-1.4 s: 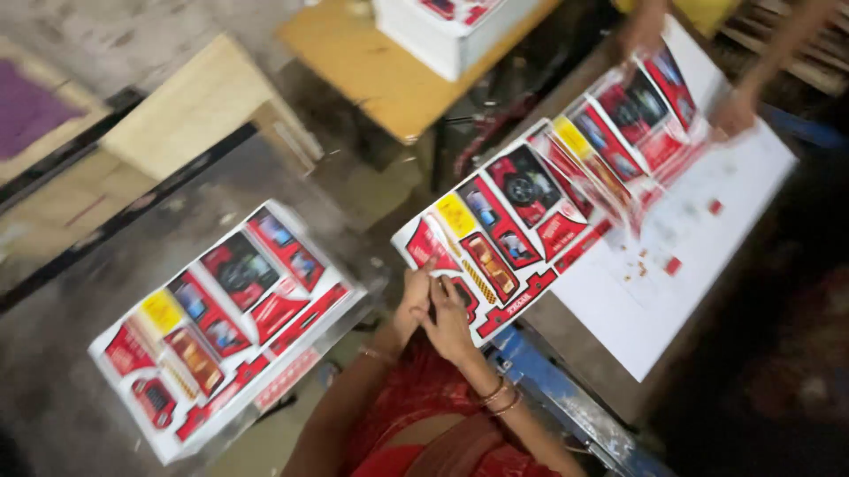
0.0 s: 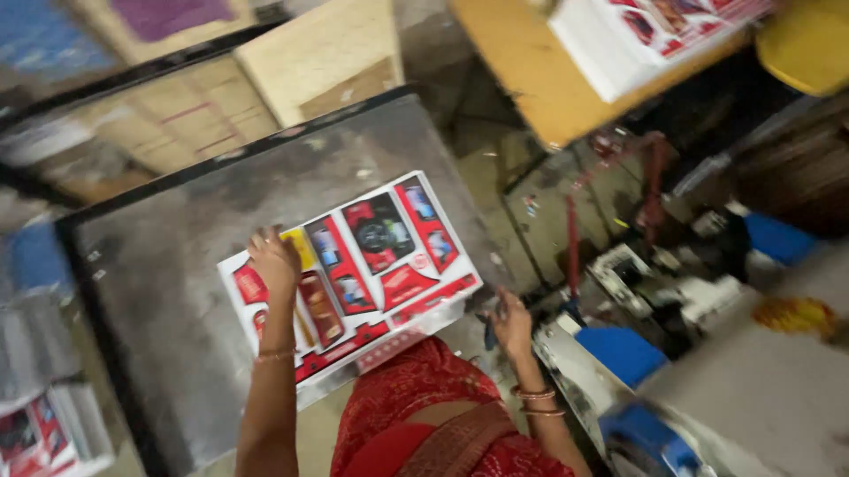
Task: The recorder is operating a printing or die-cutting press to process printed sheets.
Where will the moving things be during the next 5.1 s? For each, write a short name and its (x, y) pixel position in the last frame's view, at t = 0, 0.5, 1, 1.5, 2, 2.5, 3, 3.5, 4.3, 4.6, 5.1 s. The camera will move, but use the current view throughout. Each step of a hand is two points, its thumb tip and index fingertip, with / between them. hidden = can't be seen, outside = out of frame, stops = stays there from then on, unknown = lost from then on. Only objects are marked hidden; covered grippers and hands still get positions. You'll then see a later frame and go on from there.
red car sticker sheet: hidden hidden (693, 277) (387, 298) (357, 283) (353, 281) (353, 281) (353, 281) hidden hidden hidden
red car sticker sheet: hidden hidden outside outside hidden hidden hidden (710, 280) (358, 286) (364, 287) (355, 281)
left hand: (296, 242)/(284, 228) (576, 294)/(576, 276) (600, 295)/(601, 290) (292, 303)/(289, 298) (252, 260)/(238, 248) (341, 239)/(335, 223) (547, 288)/(552, 274) (602, 304)/(604, 292) (243, 279)/(216, 263) (255, 261)/(255, 258) (486, 278)/(490, 259)
right hand: (487, 312)/(499, 288) outside (615, 319)/(645, 296) (481, 326)/(481, 300) (463, 307)/(472, 262) (511, 314)/(510, 301) outside (621, 322)/(639, 297) (455, 321)/(462, 267) (471, 309)/(486, 273) (577, 356)/(571, 360)

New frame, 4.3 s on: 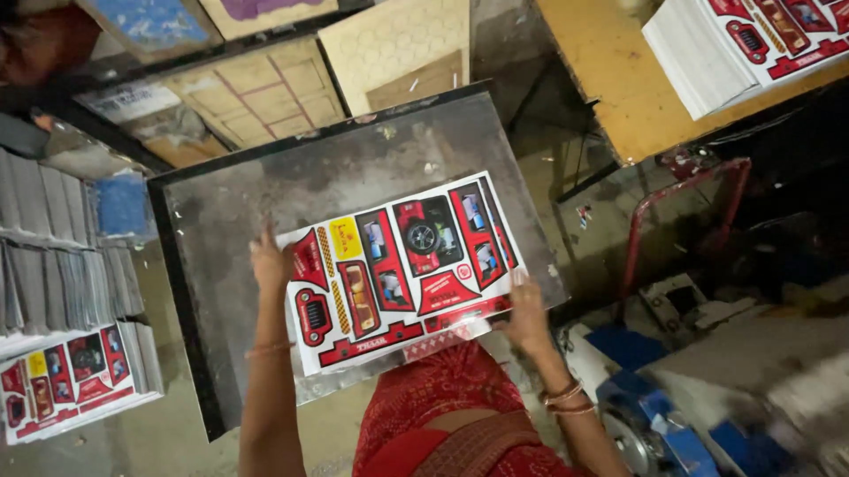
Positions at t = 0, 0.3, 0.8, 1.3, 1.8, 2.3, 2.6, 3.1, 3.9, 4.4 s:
red car sticker sheet: outside outside outside outside (688, 297) (405, 283) (405, 272) (400, 265) stops
red car sticker sheet: hidden hidden hidden outside outside hidden hidden hidden outside (594, 285)
left hand: (295, 245)/(274, 225) (309, 230)/(308, 226) (532, 286)/(540, 267) (643, 351)/(648, 333) (572, 290)/(568, 288) (295, 278)/(290, 276) (304, 236)/(297, 224) (398, 239)/(386, 221) (647, 364)/(643, 355) (477, 270)/(471, 263)
right hand: (492, 322)/(509, 270) (509, 313)/(531, 280) (613, 383)/(607, 385) outside (647, 371)/(663, 347) (482, 329)/(486, 300) (506, 322)/(527, 274) (553, 350)/(560, 336) outside (639, 347)/(639, 331)

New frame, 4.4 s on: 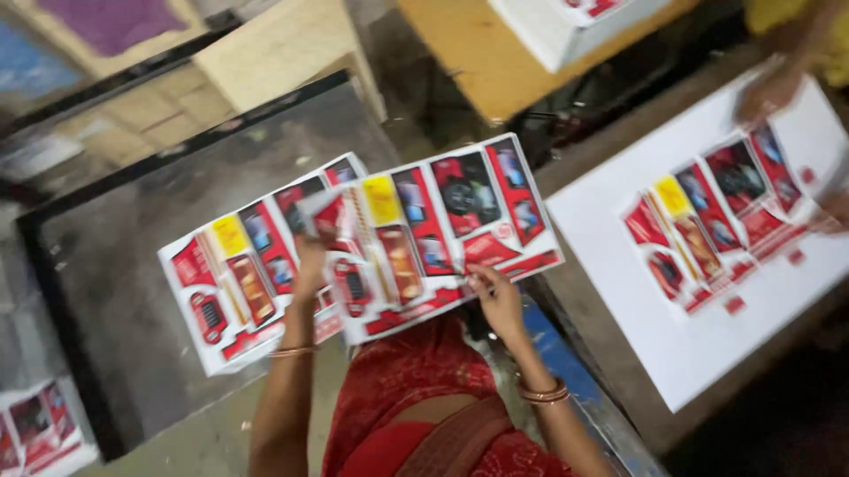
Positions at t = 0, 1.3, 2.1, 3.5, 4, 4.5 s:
red car sticker sheet: (431, 238) (280, 262) (280, 262) hidden hidden hidden
red car sticker sheet: (716, 219) hidden (717, 245) (297, 263) (276, 250) (276, 250)
red car sticker sheet: hidden outside outside hidden hidden (797, 279)
left hand: (336, 250)/(329, 244) (389, 246)/(388, 229) (517, 288)/(523, 279) (194, 240)/(192, 236) (424, 272)/(428, 254) (501, 293)/(504, 284)
right hand: (466, 282)/(467, 268) (482, 314)/(480, 312) (614, 262)/(638, 264) (380, 279)/(390, 247) (628, 362)/(620, 367) (690, 289)/(732, 301)

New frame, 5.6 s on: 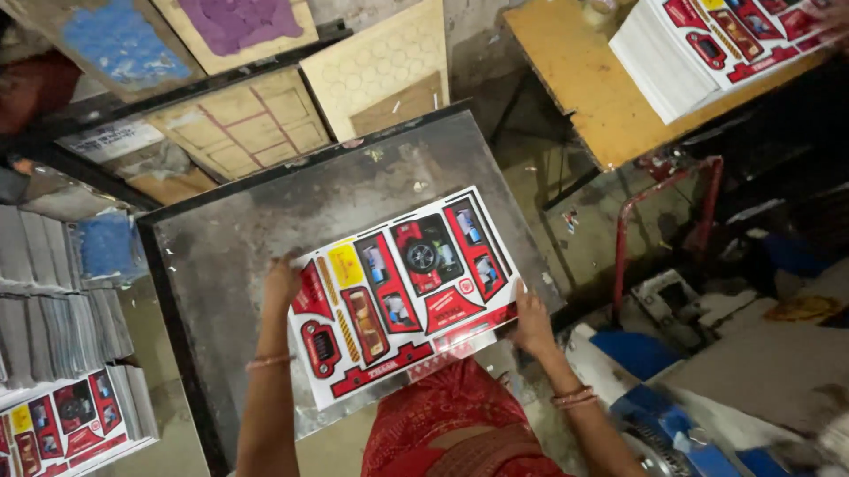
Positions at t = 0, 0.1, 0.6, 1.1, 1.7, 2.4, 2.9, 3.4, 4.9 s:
red car sticker sheet: hidden hidden hidden hidden (738, 314) (431, 269) (438, 261) (447, 258) hidden
red car sticker sheet: hidden hidden hidden outside outside hidden hidden hidden (408, 281)
left hand: (298, 266)/(288, 253) (305, 257)/(305, 258) (417, 258)/(411, 244) (612, 313)/(618, 298) (591, 286)/(591, 290) (316, 254)/(298, 230) (332, 239)/(329, 238) (569, 282)/(570, 263) (307, 256)/(285, 242)
right hand: (506, 334)/(521, 276) (500, 321)/(524, 281) (556, 358)/(566, 343) outside (642, 351)/(661, 326) (521, 322)/(533, 274) (534, 316)/(550, 288) outside (508, 331)/(515, 268)

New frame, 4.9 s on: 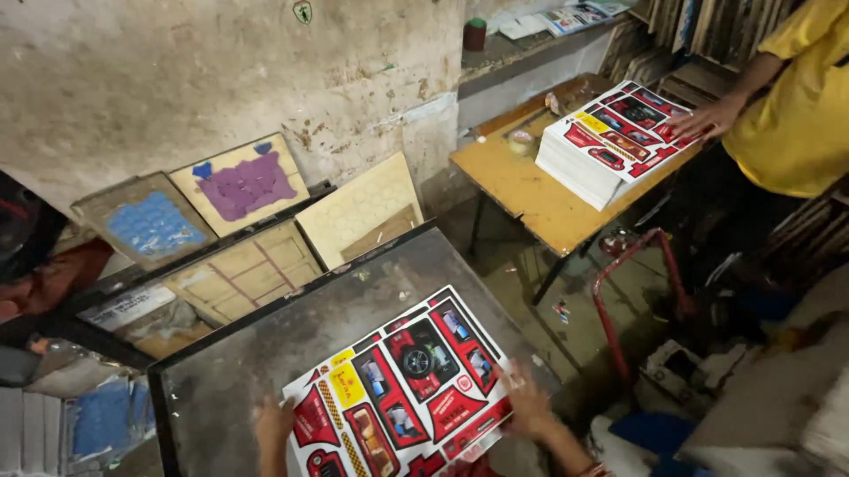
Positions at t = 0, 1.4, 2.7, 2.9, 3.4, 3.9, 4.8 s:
red car sticker sheet: (395, 395) (414, 397) hidden hidden hidden hidden hidden
red car sticker sheet: hidden outside (383, 376) (384, 379) (391, 386) (391, 386) hidden
red car sticker sheet: (624, 129) (624, 129) hidden hidden hidden outside (376, 385)
left hand: (293, 392)/(270, 382) (621, 421)/(621, 406) (290, 367)/(283, 355) (289, 362)/(287, 358) (475, 366)/(473, 352) (643, 409)/(643, 397) (272, 413)/(267, 406)
right hand: (505, 431)/(496, 363) outside (496, 401)/(496, 356) (490, 392)/(500, 364) (670, 453)/(668, 449) outside (455, 415)/(450, 367)

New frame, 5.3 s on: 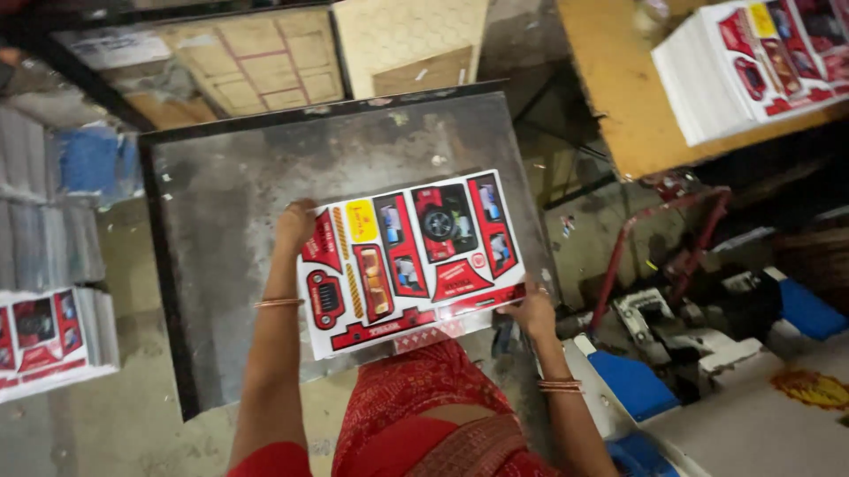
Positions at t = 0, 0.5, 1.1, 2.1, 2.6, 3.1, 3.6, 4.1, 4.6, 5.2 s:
red car sticker sheet: hidden hidden outside (404, 267) (405, 272) (405, 272) (405, 272) (405, 272) hidden hidden
red car sticker sheet: (783, 53) (783, 53) (783, 53) hidden hidden hidden outside (534, 252) (416, 274) (408, 277)
left hand: (312, 209)/(314, 203) (522, 285)/(528, 271) (663, 375)/(668, 360) (292, 237)/(273, 225) (320, 211)/(316, 202) (597, 300)/(604, 284) (653, 371)/(658, 360) (439, 253)/(438, 251) (293, 234)/(274, 213) (301, 234)/(304, 220)
right hand: (500, 310)/(524, 277) (652, 395)/(650, 387) (749, 372)/(767, 363) (490, 312)/(506, 266) (509, 316)/(534, 287) outside (797, 405)/(823, 420) (629, 361)/(627, 346) (486, 339)/(510, 282) (517, 326)/(531, 307)

